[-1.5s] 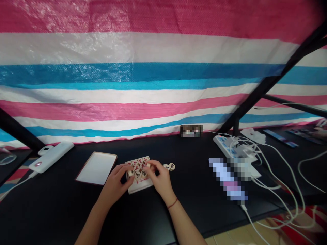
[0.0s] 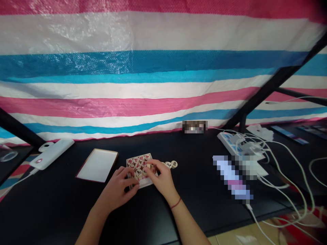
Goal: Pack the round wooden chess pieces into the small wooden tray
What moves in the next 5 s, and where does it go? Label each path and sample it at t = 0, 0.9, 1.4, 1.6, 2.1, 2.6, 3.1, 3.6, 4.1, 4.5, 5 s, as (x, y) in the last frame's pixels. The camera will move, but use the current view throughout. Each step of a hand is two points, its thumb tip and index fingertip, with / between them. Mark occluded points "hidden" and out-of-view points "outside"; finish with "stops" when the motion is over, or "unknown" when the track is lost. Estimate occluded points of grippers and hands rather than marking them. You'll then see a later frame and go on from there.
round wooden chess piece: (149, 167) (133, 185) stops
round wooden chess piece: hidden hidden hidden hidden hidden (141, 176) (133, 175) (141, 184) (142, 182) hidden hidden
round wooden chess piece: hidden (162, 166) (162, 166) (162, 166) (161, 162) (145, 173) (148, 169) (150, 168) (150, 169) (150, 169) (148, 177)
left hand: (137, 185)/(139, 187) (128, 172)/(132, 172) (130, 173)/(133, 172) (131, 173)/(134, 172) (131, 173)/(135, 170) (141, 180)/(145, 170) (133, 177)/(133, 174) (143, 187)/(144, 182) (145, 186)/(146, 177) (144, 186)/(145, 184) (143, 185)/(144, 183)
right hand: (146, 168)/(146, 164) (135, 185)/(137, 187) (161, 163)/(158, 166) (167, 168)/(163, 160) (162, 166)/(158, 160) (142, 179)/(144, 170) (148, 173)/(149, 166) (148, 171)/(150, 166) (149, 172)/(150, 166) (148, 172)/(150, 165) (145, 180)/(145, 176)

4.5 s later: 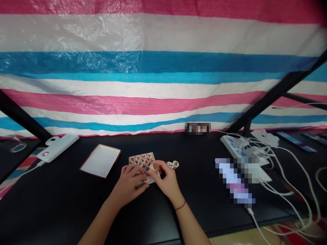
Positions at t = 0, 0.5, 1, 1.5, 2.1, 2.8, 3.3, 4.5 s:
round wooden chess piece: (152, 167) (150, 174) (146, 179) (144, 179) (144, 180) (144, 181) hidden hidden
left hand: (146, 183)/(147, 182) (144, 182)/(145, 181) (139, 186)/(143, 184) (135, 183)/(139, 180) (138, 182)/(141, 181) (139, 181)/(143, 179) (142, 182)/(149, 176) (149, 180)/(147, 178)
right hand: (150, 170)/(152, 164) (147, 178)/(147, 173) (144, 183)/(144, 179) (143, 184)/(144, 182) (144, 183)/(143, 183) (146, 182)/(144, 183) (164, 167)/(162, 160) (169, 167)/(164, 161)

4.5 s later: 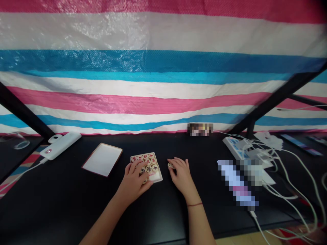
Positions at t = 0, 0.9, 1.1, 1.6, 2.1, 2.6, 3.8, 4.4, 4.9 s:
round wooden chess piece: (170, 165) (161, 167) (162, 166) (161, 166) (157, 176) (152, 178) hidden hidden hidden
round wooden chess piece: (178, 165) (178, 165) (178, 165) (178, 165) (178, 165) (178, 165) (173, 167) (166, 174) (166, 177)
left hand: (151, 180)/(149, 177) (142, 169)/(144, 166) (139, 167)/(140, 163) (154, 179)/(153, 181) (150, 180)/(153, 176) (144, 177)/(147, 178) (157, 181)/(156, 178) (151, 175)/(152, 162) (158, 185)/(158, 177)
right hand: (171, 167)/(166, 161) (158, 168)/(157, 163) (159, 167)/(158, 162) (158, 167)/(157, 163) (158, 176)/(151, 171) (152, 180)/(149, 179) (173, 167)/(168, 163) (161, 174)/(161, 171) (161, 177)/(161, 175)

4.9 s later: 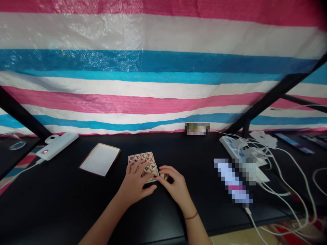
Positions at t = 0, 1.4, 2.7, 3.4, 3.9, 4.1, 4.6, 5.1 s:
yellow printed box lid with white inside: (100, 159) (101, 158) (142, 164) (141, 165) (142, 166) (142, 163) stops
round wooden chess piece: (163, 176) (153, 172) stops
left hand: (155, 185)/(155, 176) (110, 165)/(111, 167) (132, 161)/(131, 160) (130, 163)/(130, 157) (131, 168)/(131, 160) (130, 166)/(131, 158) (122, 149)/(122, 153) (123, 153)/(123, 156)
right hand: (158, 177)/(158, 175) (159, 176)/(154, 175) (150, 159)/(151, 147) (148, 161)/(150, 148) (148, 170)/(151, 153) (147, 168)/(150, 153) (159, 148)/(159, 152) (158, 150)/(160, 156)

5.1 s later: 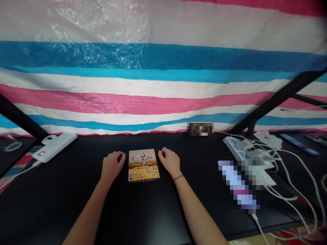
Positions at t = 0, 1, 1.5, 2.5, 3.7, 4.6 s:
yellow printed box lid with white inside: (143, 165) (143, 165) (143, 165) (140, 163) (104, 168) (102, 169)
left hand: (124, 155)/(124, 157) (123, 155)/(124, 157) (123, 156)/(124, 157) (132, 158)/(134, 156) (117, 169)/(120, 160) (136, 158)/(136, 148)
right hand: (160, 152)/(162, 157) (160, 153)/(162, 158) (161, 152)/(162, 158) (152, 153)/(150, 150) (159, 155)/(156, 157) (243, 180)/(243, 180)

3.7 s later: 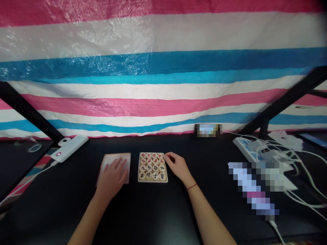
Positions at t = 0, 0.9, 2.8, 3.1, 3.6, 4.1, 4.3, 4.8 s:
left hand: (125, 170)/(128, 161) (144, 159)/(143, 149) (142, 160)/(141, 151) (143, 161)/(142, 152) (142, 161)/(142, 152) (144, 162)/(144, 154) (146, 163)/(146, 155) (142, 163)/(147, 154)
right hand: (166, 156)/(163, 159) (256, 184)/(258, 184) (247, 178)/(246, 176) (259, 191)/(246, 183) (242, 177)/(246, 180) (241, 176)/(233, 171) (179, 164)/(174, 161) (165, 158)/(160, 153)

